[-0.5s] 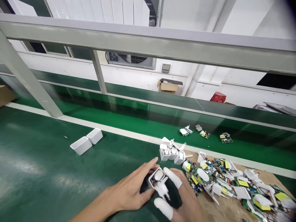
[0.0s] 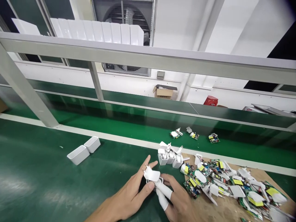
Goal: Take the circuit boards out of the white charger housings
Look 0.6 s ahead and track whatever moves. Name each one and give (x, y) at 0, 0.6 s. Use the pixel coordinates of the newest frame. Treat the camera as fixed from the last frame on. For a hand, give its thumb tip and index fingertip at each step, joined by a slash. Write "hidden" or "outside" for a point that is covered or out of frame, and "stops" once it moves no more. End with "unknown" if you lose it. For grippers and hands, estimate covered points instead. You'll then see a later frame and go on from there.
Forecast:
left hand: (151, 182)/(150, 156) (147, 172)/(147, 156)

